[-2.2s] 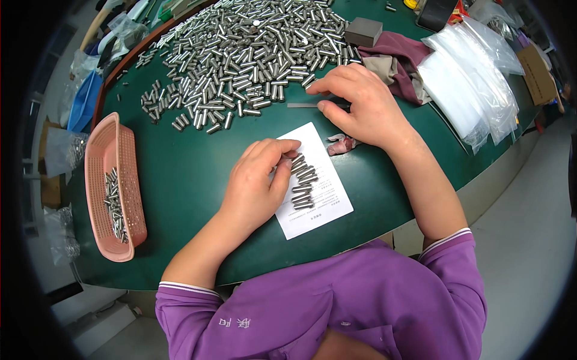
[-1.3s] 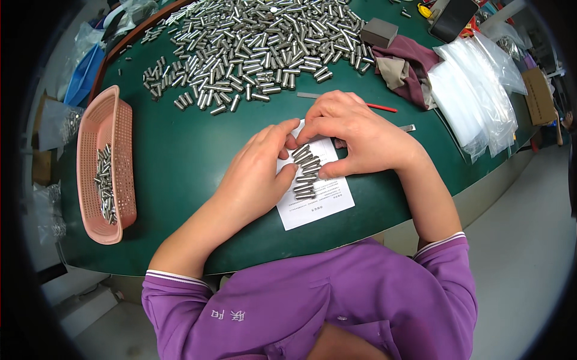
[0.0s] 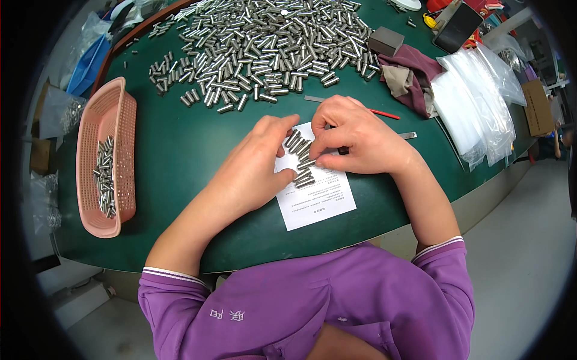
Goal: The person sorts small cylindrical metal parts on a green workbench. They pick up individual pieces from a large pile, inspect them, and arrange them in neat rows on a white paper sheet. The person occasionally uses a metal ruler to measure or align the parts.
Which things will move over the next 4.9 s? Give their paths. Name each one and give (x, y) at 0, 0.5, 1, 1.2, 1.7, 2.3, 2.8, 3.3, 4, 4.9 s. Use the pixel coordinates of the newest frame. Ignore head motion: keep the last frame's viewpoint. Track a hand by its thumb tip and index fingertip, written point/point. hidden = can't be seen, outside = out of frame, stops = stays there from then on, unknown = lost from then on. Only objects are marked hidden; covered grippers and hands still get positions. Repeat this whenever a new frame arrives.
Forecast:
bunch of steel pins: (298, 145) (299, 145) (303, 151) (304, 149) (315, 176) (319, 186) (322, 186) (315, 189) (317, 189) (326, 187)
bunch of steel pins: (304, 175) (306, 178) (307, 181) (307, 181) (306, 193) (297, 194) (295, 194) (292, 194) (296, 194) (309, 194)
left hand: (286, 175)/(296, 120) (293, 179)/(298, 123) (285, 173)/(289, 112) (284, 181)/(283, 118) (300, 203)/(300, 154) (280, 205)/(292, 160) (294, 209)/(296, 164) (297, 205)/(293, 182) (294, 205)/(295, 183) (306, 209)/(310, 178)
right hand: (326, 162)/(323, 157) (325, 168)/(316, 163) (326, 154)/(302, 141) (325, 152)/(297, 137) (329, 181)/(314, 165) (326, 203)/(322, 178) (325, 202)/(334, 185) (322, 204)/(331, 191) (342, 175)/(332, 168) (338, 198)/(335, 171)

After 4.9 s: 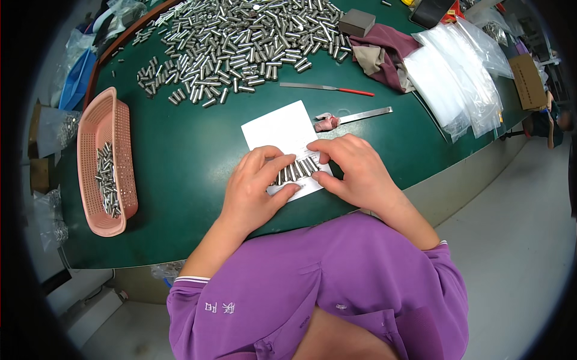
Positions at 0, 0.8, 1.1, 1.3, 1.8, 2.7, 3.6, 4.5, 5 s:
bunch of steel pins: (307, 166) (318, 156) (316, 158) (316, 159) (313, 162) (305, 167) (295, 172) (302, 169) (306, 168)
bunch of steel pins: (288, 173) (298, 169) (296, 171) (296, 171) (291, 172) (280, 173) (268, 173) (278, 173) (282, 173)
left hand: (291, 187)/(292, 159) (294, 193)/(291, 141) (292, 191)/(288, 139) (291, 190)/(286, 138) (287, 191)/(281, 136) (277, 190)/(264, 132) (265, 187)/(246, 127) unknown
right hand: (320, 175)/(314, 150) (332, 164)/(329, 138) (331, 167)/(326, 141) (330, 168)/(325, 142) (327, 172)/(322, 147) (323, 180)/(314, 156) (318, 190)/(307, 164) (324, 181)/(315, 156) (325, 179)/(318, 152)

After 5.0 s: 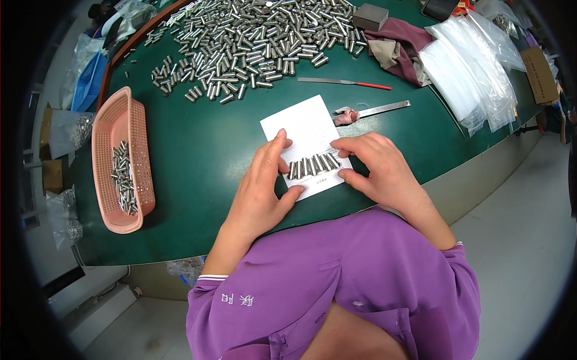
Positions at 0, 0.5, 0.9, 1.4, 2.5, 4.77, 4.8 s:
bunch of steel pins: (326, 162) (331, 160) (333, 157) (336, 154) (327, 156) stops
bunch of steel pins: (303, 167) (308, 167) (313, 165) (315, 164) (309, 165) stops
left hand: (295, 190)/(283, 128) (301, 194)/(292, 131) (307, 199)/(302, 135) (305, 190)/(306, 142) (309, 177)/(307, 155) (308, 181)/(300, 129) (308, 182)/(300, 129)
right hand: (345, 173)/(338, 147) (347, 171)/(340, 145) (349, 167)/(342, 141) (350, 163)/(343, 138) (338, 161)/(326, 142) (341, 164)/(331, 137) (341, 164)/(331, 137)

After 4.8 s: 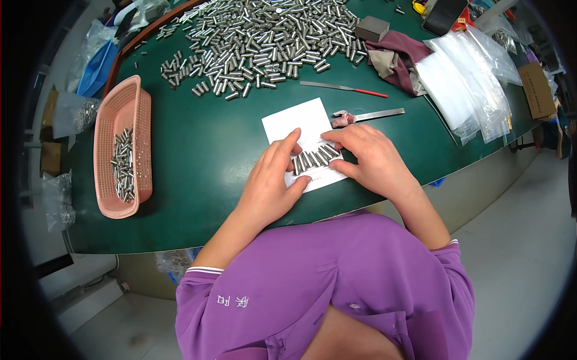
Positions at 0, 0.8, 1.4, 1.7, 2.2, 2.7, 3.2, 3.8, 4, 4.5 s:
red-handled flat file: (345, 88) (345, 88) (345, 88) (345, 88) (345, 88) (345, 88) (345, 88) (342, 89) (335, 85) (292, 153)
single steel pin: hidden (291, 167) (285, 166) (282, 169) (276, 147) (273, 145) (275, 146) (278, 145) (276, 146) (285, 150)
left hand: (303, 181)/(299, 129) (295, 182)/(288, 128) (294, 180)/(292, 133) (289, 179)/(290, 138) (274, 157)/(273, 134) (274, 152)/(274, 133) (275, 157)/(272, 133) (277, 156)/(274, 132) (276, 155)/(274, 133) (285, 160)/(281, 137)
right hand: (336, 165)/(328, 139) (333, 171)/(326, 143) (329, 172)/(320, 146) (332, 167)/(325, 142) (361, 131)/(359, 108) (360, 133)/(358, 109) (360, 133)/(358, 109) (345, 90)/(350, 84) (340, 92)/(343, 89) (299, 152)/(307, 150)

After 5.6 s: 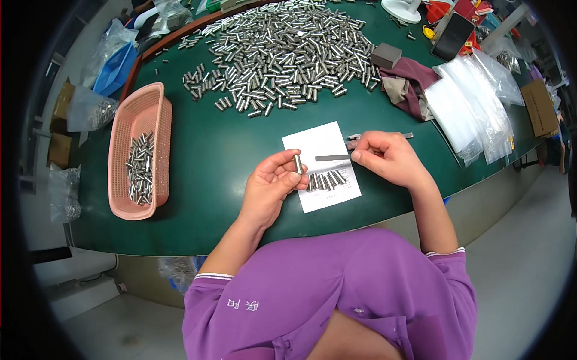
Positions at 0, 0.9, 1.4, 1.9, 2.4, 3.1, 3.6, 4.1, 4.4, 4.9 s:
red-handled flat file: (353, 157) (373, 128) (374, 120) stops
bunch of steel pins: (336, 178) (336, 178) (336, 178) (338, 175) (347, 168) (343, 172) (337, 177) stops
bunch of steel pins: (317, 182) (317, 182) (317, 182) (321, 180) (330, 175) (326, 178) (318, 180) stops
single steel pin: (298, 164) (300, 165) (292, 182) (305, 184) (316, 183) (314, 182) (303, 183) hidden hidden hidden
left hand: (298, 172)/(297, 150) (296, 173)/(300, 152) (288, 191)/(289, 174) (307, 195)/(309, 176) (314, 197)/(316, 160) (311, 199)/(310, 170) (313, 199)/(311, 171) (320, 192)/(316, 173) (321, 192)/(318, 172) (323, 190)/(321, 175)
right hand: (351, 157)/(358, 158) (371, 131)/(377, 133) (359, 170)/(360, 161) unknown

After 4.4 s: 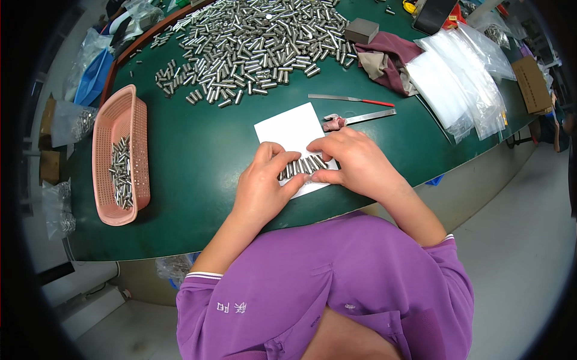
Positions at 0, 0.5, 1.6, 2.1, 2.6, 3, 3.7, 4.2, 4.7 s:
bunch of steel pins: (316, 163) (314, 166) (318, 173) (312, 173) (311, 166) (337, 148) (345, 132) (158, 158) hidden
left hand: (300, 179)/(296, 159) (303, 177)/(300, 162) (307, 186)/(305, 139) (295, 186)/(297, 162) (298, 185)/(293, 164) (297, 184)/(295, 165) (297, 182)/(296, 164) (310, 176)/(310, 157) (304, 182)/(302, 149)
right hand: (320, 174)/(314, 151) (322, 171)/(320, 155) (325, 185)/(318, 165) (316, 185)/(306, 170) (311, 177)/(314, 163) (330, 132)/(329, 138) (349, 105)/(327, 122) (144, 158)/(152, 152) (172, 124)/(163, 113)

